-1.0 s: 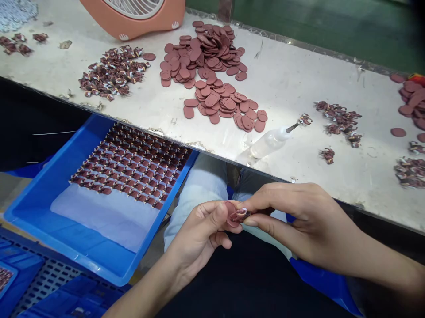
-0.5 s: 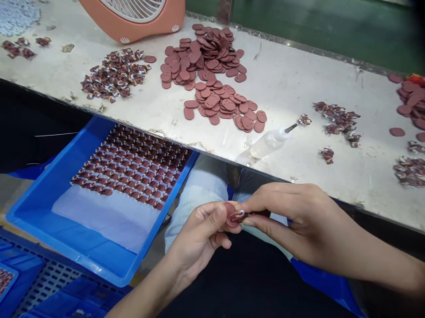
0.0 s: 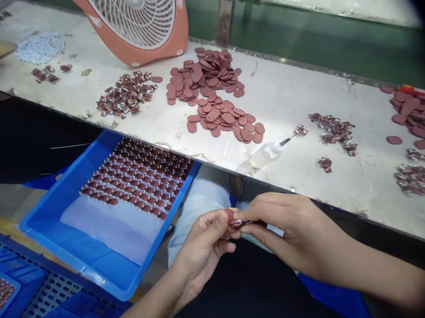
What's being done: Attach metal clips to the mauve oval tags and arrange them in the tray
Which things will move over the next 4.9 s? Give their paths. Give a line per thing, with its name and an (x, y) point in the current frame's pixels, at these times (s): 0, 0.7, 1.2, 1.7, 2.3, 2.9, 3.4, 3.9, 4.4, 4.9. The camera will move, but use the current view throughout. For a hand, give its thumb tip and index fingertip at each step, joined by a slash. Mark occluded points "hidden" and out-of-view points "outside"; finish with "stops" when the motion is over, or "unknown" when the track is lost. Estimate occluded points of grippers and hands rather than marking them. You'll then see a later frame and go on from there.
mauve oval tag: (230, 219) (232, 218) (236, 233) (235, 234) (227, 222) (221, 189) (143, 207) (112, 205) stops
small metal clip: (236, 223) (238, 224) (249, 250) (251, 259) (234, 229) (213, 201) (134, 206) (104, 213) (106, 212) (105, 207)
left hand: (231, 211)/(236, 217) (233, 212)/(236, 218) (241, 233)/(244, 233) (235, 237)/(243, 227) (217, 212)/(237, 224) (212, 208)/(208, 206) (138, 202)/(137, 204) (115, 208)/(111, 210) (117, 207)/(113, 207) (140, 161)/(131, 148)
right hand: (248, 224)/(239, 228) (249, 224)/(239, 228) (262, 252)/(248, 254) (260, 259)/(242, 252) (244, 238)/(230, 222) (224, 207)/(219, 199) (213, 221)/(206, 222) (222, 216)/(213, 214) (224, 214)/(216, 213) (270, 176)/(304, 145)

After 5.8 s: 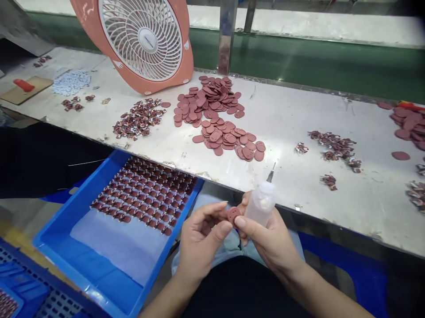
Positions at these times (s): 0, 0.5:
mauve oval tag: (234, 215) (232, 225)
left hand: (231, 222)/(228, 209) (237, 240)/(228, 214)

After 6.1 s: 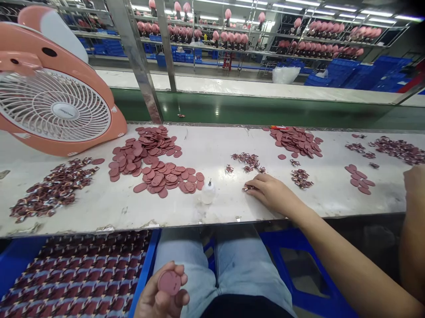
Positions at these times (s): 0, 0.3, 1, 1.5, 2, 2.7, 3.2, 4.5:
mauve oval tag: hidden (185, 281) (189, 299) (192, 297) (192, 294) (189, 289) (182, 306) (182, 305)
small metal clip: (247, 187) (245, 207) (198, 288) (197, 290) (196, 290) (192, 289) outside (184, 313)
right hand: (246, 189)/(246, 186) (246, 205)/(239, 209) (204, 294)/(197, 295) (202, 298)/(196, 297) (203, 292)/(197, 297) (200, 289)/(193, 294) outside (194, 313)/outside

